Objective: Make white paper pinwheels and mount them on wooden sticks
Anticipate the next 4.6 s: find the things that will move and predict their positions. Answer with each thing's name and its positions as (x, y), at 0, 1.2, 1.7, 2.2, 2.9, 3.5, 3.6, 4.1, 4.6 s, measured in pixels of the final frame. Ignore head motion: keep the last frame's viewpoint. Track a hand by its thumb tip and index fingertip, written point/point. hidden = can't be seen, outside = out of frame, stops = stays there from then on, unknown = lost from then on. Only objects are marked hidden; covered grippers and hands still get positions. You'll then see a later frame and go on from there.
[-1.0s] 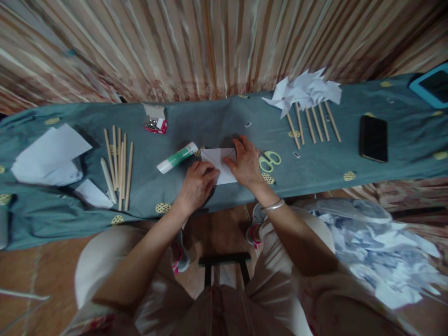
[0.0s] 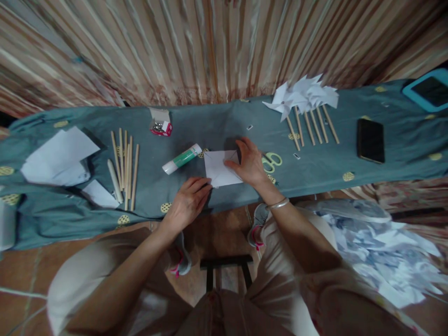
green and white glue stick: (183, 159) (183, 159) (210, 155) (239, 146) (244, 145) (234, 152) (233, 152) (231, 151) (227, 154)
white glue stick cap: (168, 168) (169, 169) (194, 169) (189, 167) (177, 160) stops
left hand: (208, 193)/(214, 188) (178, 172)/(173, 158) (205, 167)/(203, 162) (200, 169)/(200, 160) (216, 182)/(220, 169) (227, 192)/(227, 175) stops
right hand: (227, 160)/(234, 141) (234, 147)/(232, 137) (217, 159)/(216, 156) (242, 135)/(242, 148) (230, 154)/(239, 156) (223, 164)/(230, 157) (223, 164)/(229, 156) (220, 164)/(225, 157) (217, 168)/(223, 162)

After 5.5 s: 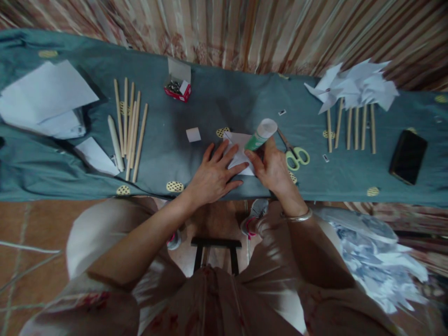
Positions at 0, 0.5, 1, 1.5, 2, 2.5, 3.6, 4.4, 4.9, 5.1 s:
green and white glue stick: (260, 136) (254, 136) (259, 139) (255, 135) (253, 140) (259, 137) (252, 140) (259, 134) (271, 137) (291, 133)
right hand: (246, 151)/(252, 142) (241, 151)/(246, 143) (245, 153)/(251, 144) (242, 150)/(248, 140) (240, 154)/(247, 146) (246, 151)/(251, 141) (239, 153)/(245, 145) (245, 150)/(251, 142) (253, 146)/(259, 147) (282, 133)/(276, 140)

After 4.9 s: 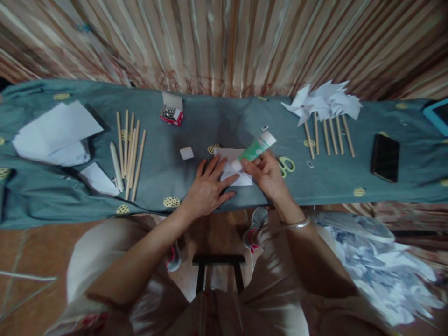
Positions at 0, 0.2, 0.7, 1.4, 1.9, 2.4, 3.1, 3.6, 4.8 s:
green and white glue stick: (255, 150) (270, 146) (272, 151) (246, 154) (244, 155) (242, 155) (232, 155) (202, 149) (193, 154)
white glue stick cap: (187, 153) (187, 153) (189, 156) (219, 164) (218, 164) (217, 164) (211, 163) (185, 160) (178, 164)
left hand: (233, 194)/(237, 176) (233, 192)/(236, 169) (193, 162)/(192, 150) (224, 173)/(220, 158) (223, 173)/(220, 157) (222, 172)/(220, 158) (215, 169)/(214, 157) (197, 161)/(196, 152) (220, 176)/(224, 173)
right hand: (240, 160)/(246, 159) (262, 147)/(259, 153) (275, 143)/(260, 151) (249, 150)/(248, 154) (246, 152)/(245, 154) (245, 154)/(243, 156) (231, 154)/(228, 158) (240, 163)/(239, 161) (248, 183)/(244, 173)

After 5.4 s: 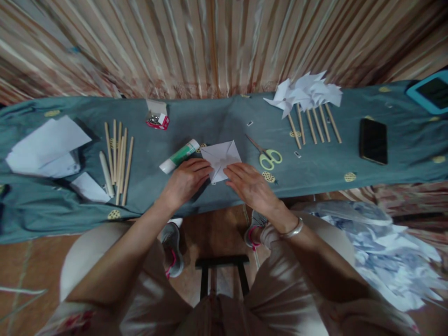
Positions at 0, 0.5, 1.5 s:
white paper square with diagonal cuts: (222, 161) (220, 160) (223, 172)
left hand: (208, 176)/(214, 171) (208, 175)/(215, 171) (219, 187)/(222, 185)
right hand: (227, 182)/(221, 174) (228, 178)/(222, 179) (226, 186)/(225, 183)

